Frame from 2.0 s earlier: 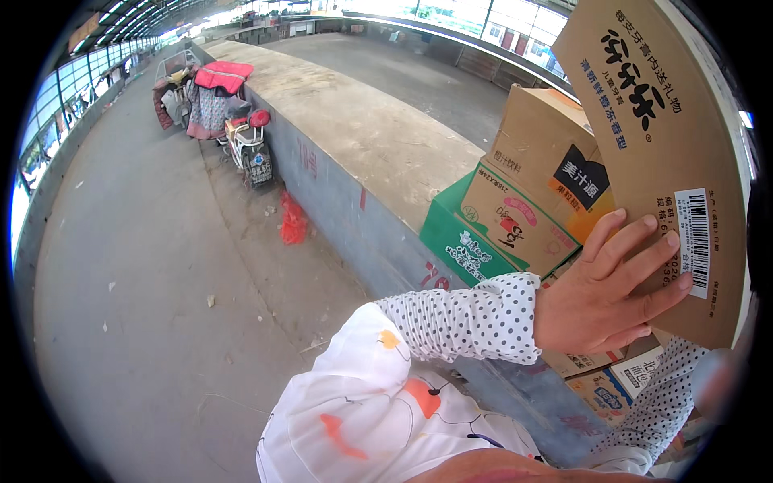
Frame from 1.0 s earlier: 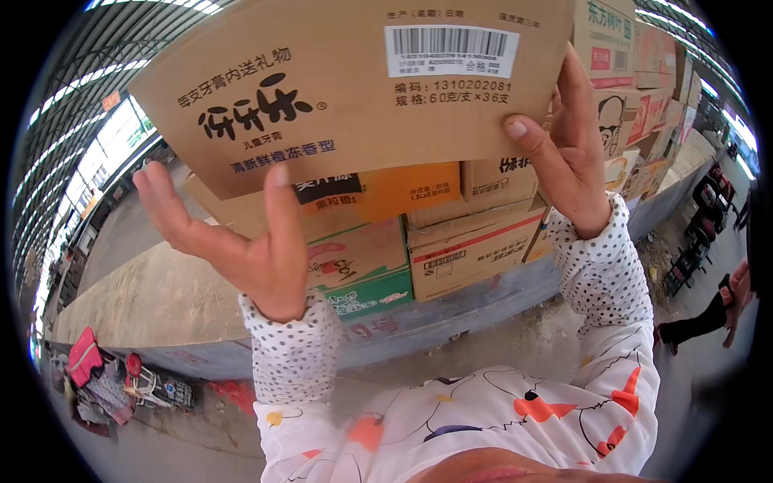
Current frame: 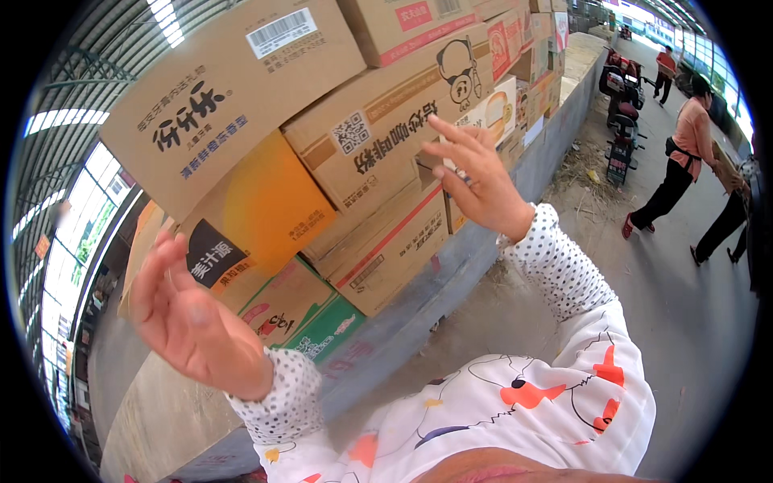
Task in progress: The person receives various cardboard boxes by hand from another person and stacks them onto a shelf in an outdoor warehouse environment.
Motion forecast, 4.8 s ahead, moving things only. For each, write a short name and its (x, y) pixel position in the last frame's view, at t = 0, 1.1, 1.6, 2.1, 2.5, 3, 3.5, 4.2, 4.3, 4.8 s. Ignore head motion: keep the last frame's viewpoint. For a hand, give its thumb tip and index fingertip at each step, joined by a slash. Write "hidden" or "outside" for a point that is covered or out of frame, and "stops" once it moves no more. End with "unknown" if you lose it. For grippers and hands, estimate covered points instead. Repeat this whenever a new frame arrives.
taped brown box with red diamond stamp: hidden (730, 189) (730, 189) (730, 189) (667, 161) (635, 173) (525, 369) outside outside outside
left hand: (200, 295)/(153, 249) (659, 287)/(657, 270) (607, 218)/(610, 216) (616, 199)/(607, 204) (651, 206)/(627, 197) (617, 242)/(596, 231) (542, 374)/(512, 360) outside outside outside
right hand: (446, 174)/(433, 147) (616, 283)/(619, 273) (674, 274)/(675, 280) (708, 245)/(706, 254) (687, 237)/(688, 244) (671, 257)/(669, 258) (613, 324)/(610, 311) (484, 462)/(463, 443) (464, 481)/(439, 460) (286, 477)/(261, 451)

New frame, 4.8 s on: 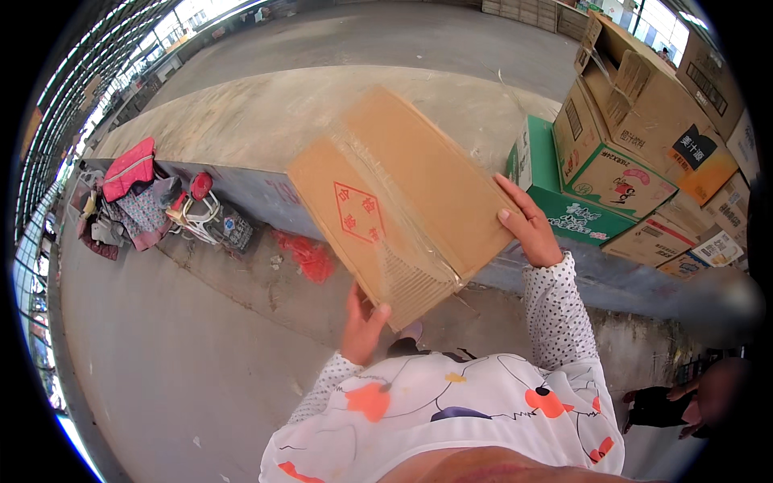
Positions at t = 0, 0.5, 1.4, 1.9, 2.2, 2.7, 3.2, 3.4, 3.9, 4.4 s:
taped brown box with red diamond stamp: (401, 203) (423, 128) (444, 130) (541, 185) stops
left hand: (389, 307)/(366, 277) (348, 174)/(328, 159) (378, 169)/(362, 166) (352, 188)/(352, 191) (413, 271)/(410, 278) (512, 302)/(507, 303) (679, 447)/(683, 419) (672, 451)/(683, 428) unknown
right hand: (503, 214)/(505, 176) (466, 215)/(473, 188) (497, 220)/(495, 193) (499, 290)/(510, 267) (524, 363)/(540, 354) (548, 404)/(558, 398) (523, 424)/(532, 421) (512, 422)/(521, 420) (510, 414)/(520, 411) (516, 410)/(525, 407)

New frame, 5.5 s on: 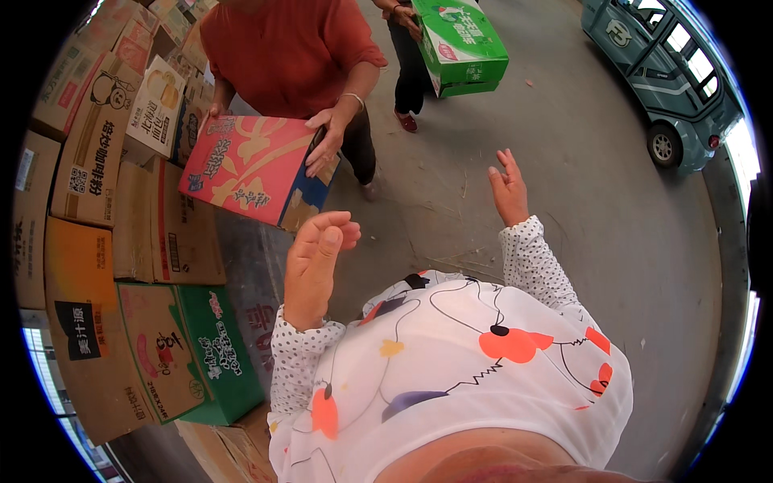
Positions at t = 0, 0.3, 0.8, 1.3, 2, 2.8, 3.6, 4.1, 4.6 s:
green and white tea carton: (459, 46) (459, 46) (451, 92) (430, 130) (486, 44) (490, 23) (486, 54) (364, 58) (254, 41)
left hand: (328, 228)/(345, 218) (397, 204)/(396, 187) (473, 143)/(430, 132) (453, 114)/(422, 112) (431, 184)/(399, 185) (435, 198)/(403, 189) (459, 189)/(418, 161) (394, 168)/(314, 137) (165, 51)/(158, 68)
right hand: (491, 169)/(499, 152) (535, 140)/(543, 130) (545, 115)/(526, 111) (520, 136)/(497, 139) (509, 154)/(493, 139) (519, 145)/(497, 128) (501, 149)/(480, 124) (497, 137)/(471, 72) (359, 72)/(329, 37)

